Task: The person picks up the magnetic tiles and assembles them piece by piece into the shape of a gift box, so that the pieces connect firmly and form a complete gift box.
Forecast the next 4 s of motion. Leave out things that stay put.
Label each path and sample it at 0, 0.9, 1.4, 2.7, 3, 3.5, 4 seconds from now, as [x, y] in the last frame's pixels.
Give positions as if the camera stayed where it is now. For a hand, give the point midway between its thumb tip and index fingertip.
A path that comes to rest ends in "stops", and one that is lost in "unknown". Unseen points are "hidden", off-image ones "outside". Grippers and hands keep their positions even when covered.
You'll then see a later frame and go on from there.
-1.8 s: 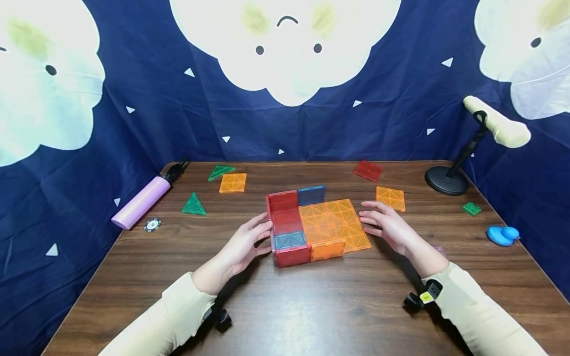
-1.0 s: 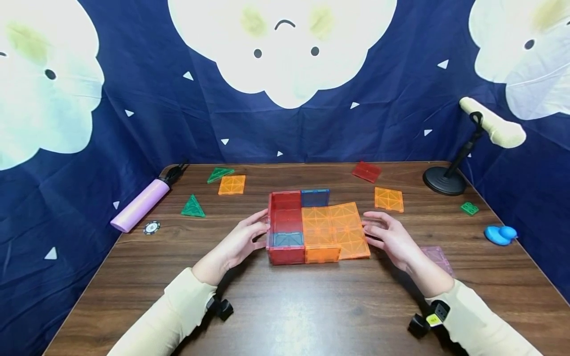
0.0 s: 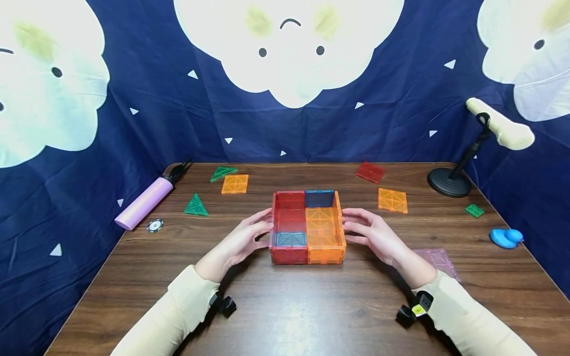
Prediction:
orange square tile: [393, 201] [391, 200] [385, 207] [318, 187] [293, 199] stops
left hand: [265, 217] [269, 217] [269, 218] [269, 218] [269, 217] [268, 216] [271, 202]
right hand: [338, 216] [380, 206] [374, 211] [307, 190] [283, 203] [280, 208] [311, 177]

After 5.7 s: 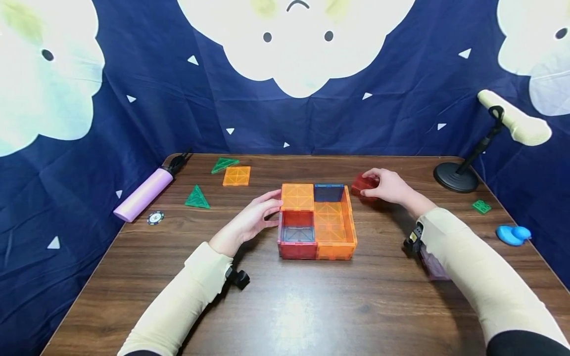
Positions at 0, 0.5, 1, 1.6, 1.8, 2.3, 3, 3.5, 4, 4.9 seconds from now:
red square tile: [364, 186] [344, 187] [330, 196] stops
purple square tile: [436, 264] [436, 264] [436, 264] [436, 264] [436, 264] [431, 254] [412, 243] [401, 226] [350, 217] [302, 226]
right hand: [355, 185] [333, 191] [317, 200] [357, 202] [395, 225] [410, 241] [400, 246] [388, 229] [335, 222] [286, 231]

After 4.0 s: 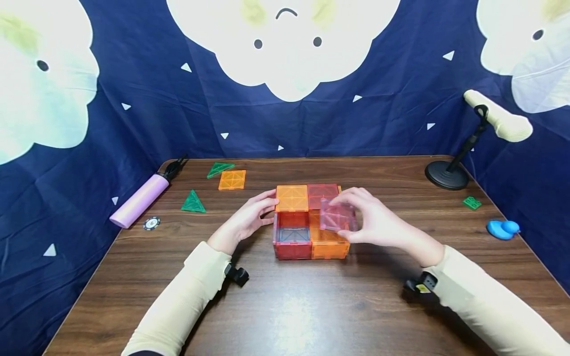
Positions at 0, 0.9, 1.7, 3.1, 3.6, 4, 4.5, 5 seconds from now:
purple square tile: [338, 215] [292, 224] stops
orange square tile: [232, 180] [232, 180] [232, 180] [246, 196] [252, 178] [306, 200] [331, 226] [331, 227]
right hand: [327, 221] [280, 232] [319, 191] [326, 190] stops

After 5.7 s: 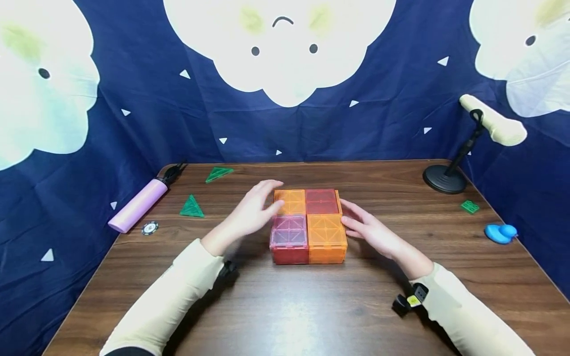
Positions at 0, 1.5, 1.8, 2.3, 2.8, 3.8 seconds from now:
magnetic tile box: [308, 227] [308, 227] [311, 223] [317, 221] stops
orange square tile: [290, 202] [290, 202] [333, 204] [332, 197] stops
red square tile: [322, 202] [322, 202] [303, 195] [299, 197] [303, 194] [303, 194]
purple square tile: [289, 229] [289, 229] [318, 232] [333, 225] stops
orange square tile: [326, 229] [326, 229] [290, 221] [300, 225] stops
green triangle tile: [191, 208] [191, 208] [191, 208] [191, 208] [194, 204] [225, 216]
left hand: [276, 194] [263, 212] [269, 213] [269, 223] [197, 209] [212, 217]
right hand: [332, 209] [350, 208] [340, 215] [339, 206] stops

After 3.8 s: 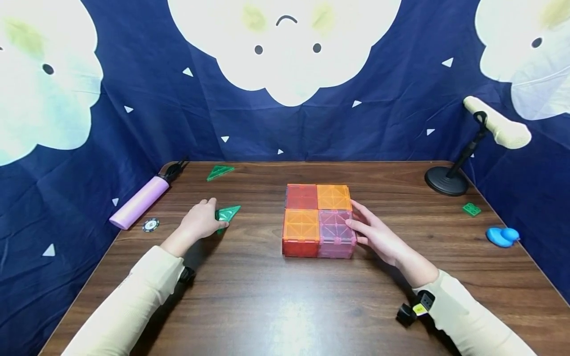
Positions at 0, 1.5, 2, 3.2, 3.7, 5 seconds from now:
green triangle tile: [226, 215] [305, 203] stops
green triangle tile: [219, 172] [219, 172] [219, 172] [232, 179] [250, 197] [246, 197]
left hand: [213, 215] [294, 200] [294, 201] [229, 188] [241, 203] [234, 196]

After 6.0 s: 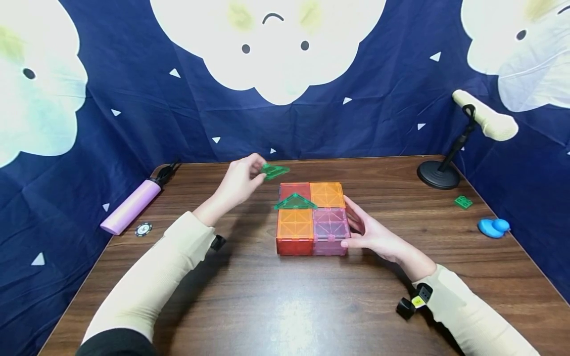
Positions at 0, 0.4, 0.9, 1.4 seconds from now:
green triangle tile: [273, 172] [322, 186] [330, 198] [332, 200]
left hand: [258, 172] [307, 184] [316, 194] [318, 198]

